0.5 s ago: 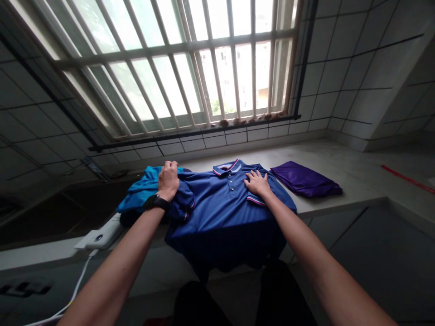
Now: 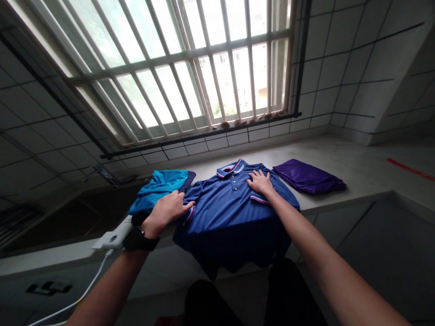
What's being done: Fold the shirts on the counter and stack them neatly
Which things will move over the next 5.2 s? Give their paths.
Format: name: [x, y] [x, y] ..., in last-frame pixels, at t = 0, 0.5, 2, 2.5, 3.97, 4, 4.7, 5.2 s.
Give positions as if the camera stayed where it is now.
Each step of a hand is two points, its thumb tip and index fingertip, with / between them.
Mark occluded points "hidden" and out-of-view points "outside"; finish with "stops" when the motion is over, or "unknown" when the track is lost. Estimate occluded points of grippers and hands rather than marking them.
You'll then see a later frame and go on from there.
left hand: [193, 203]/[184, 204] [161, 199]/[162, 191] [202, 200]/[203, 199] [204, 190]/[200, 185] [200, 206]/[198, 207] [201, 210]/[200, 209] [211, 186]/[213, 186] [202, 225]/[207, 219]
right hand: [247, 179]/[248, 174] [248, 179]/[249, 174] [247, 179]/[248, 174] [250, 177]/[248, 175] [263, 197]/[267, 199] [265, 199]/[267, 201] [260, 172]/[255, 171] [289, 212]/[280, 211]

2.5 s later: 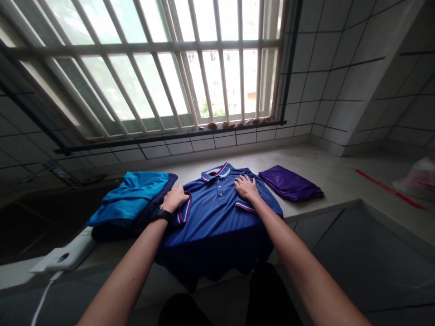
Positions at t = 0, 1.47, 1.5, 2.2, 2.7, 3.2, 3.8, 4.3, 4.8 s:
blue polo shirt with striped collar: [217, 221] [213, 218] [213, 219] [218, 214] [214, 213] [219, 203] [213, 199] [215, 200] [220, 201]
left hand: [187, 195]/[183, 189] [181, 214]/[178, 215] [182, 218]/[181, 217] [195, 191]/[196, 191] [182, 235]/[188, 228] [178, 206]/[186, 201] [199, 232]/[211, 224] [194, 228]/[208, 222] [198, 221]/[196, 212]
right hand: [236, 182]/[234, 179] [249, 205]/[252, 206] [250, 207]/[253, 208] [246, 178]/[242, 176] [273, 220]/[264, 219] [265, 190]/[254, 187] [261, 216]/[249, 211] [271, 217]/[255, 214] [257, 197]/[252, 192]

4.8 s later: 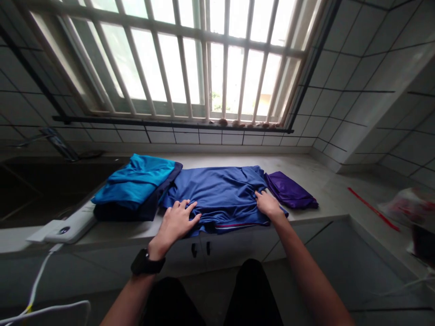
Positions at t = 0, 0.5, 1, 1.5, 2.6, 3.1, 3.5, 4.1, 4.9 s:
blue polo shirt with striped collar: [221, 197] [215, 201] [218, 202] [219, 200] [223, 194] [224, 207] [224, 206] [228, 190] [215, 209]
left hand: [199, 214]/[197, 204] [219, 216]/[217, 204] [206, 218]/[198, 213] [179, 236]/[197, 224] [204, 200]/[203, 193] [210, 239]/[213, 217] [187, 235]/[205, 227] [216, 191]/[216, 181] [207, 219]/[193, 207]
right hand: [256, 199]/[251, 194] [232, 181]/[233, 174] [235, 186]/[234, 179] [250, 237]/[239, 222] [240, 199]/[241, 192] [243, 209]/[228, 200] [251, 234]/[234, 226] [240, 189]/[238, 179] [230, 202]/[230, 193]

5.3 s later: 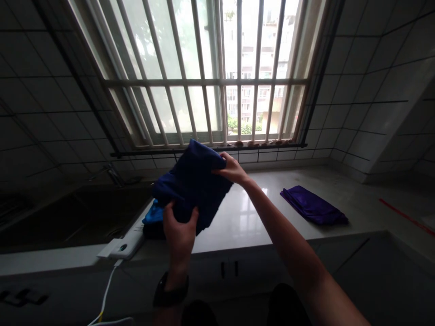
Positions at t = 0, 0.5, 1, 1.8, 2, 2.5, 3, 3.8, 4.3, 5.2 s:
blue polo shirt with striped collar: [194, 184] [170, 199] [171, 196] [171, 200] stops
purple jersey with pink patterned sleeve: [314, 206] [314, 206] [314, 206] [314, 206] [314, 206] [314, 206] [314, 206] [314, 206] [300, 207] [259, 203]
left hand: [194, 208]/[176, 201] [178, 212]/[160, 209] [178, 201]/[179, 200] [227, 214]/[224, 215] [238, 227]/[233, 228] [239, 230]/[234, 231] [238, 230]/[234, 231] [237, 230]/[234, 231] [237, 230]/[234, 232] [237, 229]/[233, 223]
right hand: [213, 172]/[215, 161] [176, 200]/[175, 198] [177, 203]/[176, 199] [254, 217]/[252, 218] [254, 217]/[252, 218] [254, 217]/[253, 218] [254, 217]/[252, 217] [264, 208]/[262, 207] [293, 198]/[289, 196] [271, 182]/[259, 172]

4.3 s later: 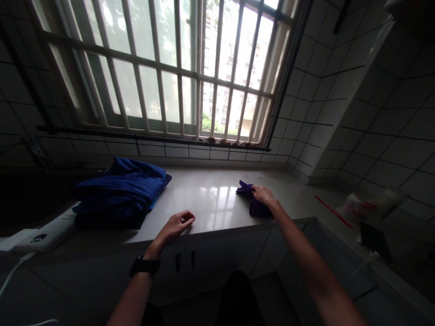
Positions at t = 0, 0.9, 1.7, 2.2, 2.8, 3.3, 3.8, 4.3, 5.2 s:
purple jersey with pink patterned sleeve: [257, 199] [220, 192] [220, 207] [210, 225] [219, 218] [223, 221] [221, 217] [216, 226] [216, 235]
left hand: [196, 219]/[194, 222] [197, 217]/[194, 214] [197, 217]/[195, 214] [193, 211]/[192, 206] [198, 215]/[196, 208] [198, 224]/[199, 214] [187, 210]/[187, 213] [184, 206]/[181, 212] [200, 227]/[200, 223]
right hand: [252, 192]/[250, 191] [234, 174]/[224, 165] [234, 185]/[231, 182] [221, 213]/[217, 212] [218, 193]/[233, 191] [226, 190]/[240, 188] [241, 174]/[242, 178] [229, 216]/[228, 211] [230, 212]/[229, 205]

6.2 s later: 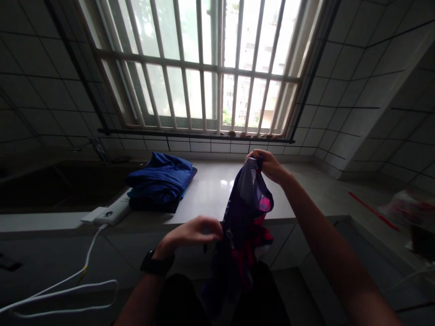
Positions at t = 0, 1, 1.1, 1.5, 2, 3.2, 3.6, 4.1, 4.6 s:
purple jersey with pink patterned sleeve: [243, 222] [222, 218] [226, 215] [229, 215] [231, 206] [236, 215] stops
left hand: [219, 241]/[222, 237] [206, 184]/[203, 184] [203, 183]/[200, 184] [206, 190]/[198, 195] [194, 159]/[192, 160] [215, 194]/[211, 188] stops
right hand: [247, 163]/[257, 163] [256, 184]/[255, 186] [261, 175]/[259, 177] [263, 178]/[261, 174] [261, 164]/[261, 160] [274, 189]/[279, 192] [274, 199]/[279, 202] [271, 182]/[273, 177] [240, 190]/[239, 184]

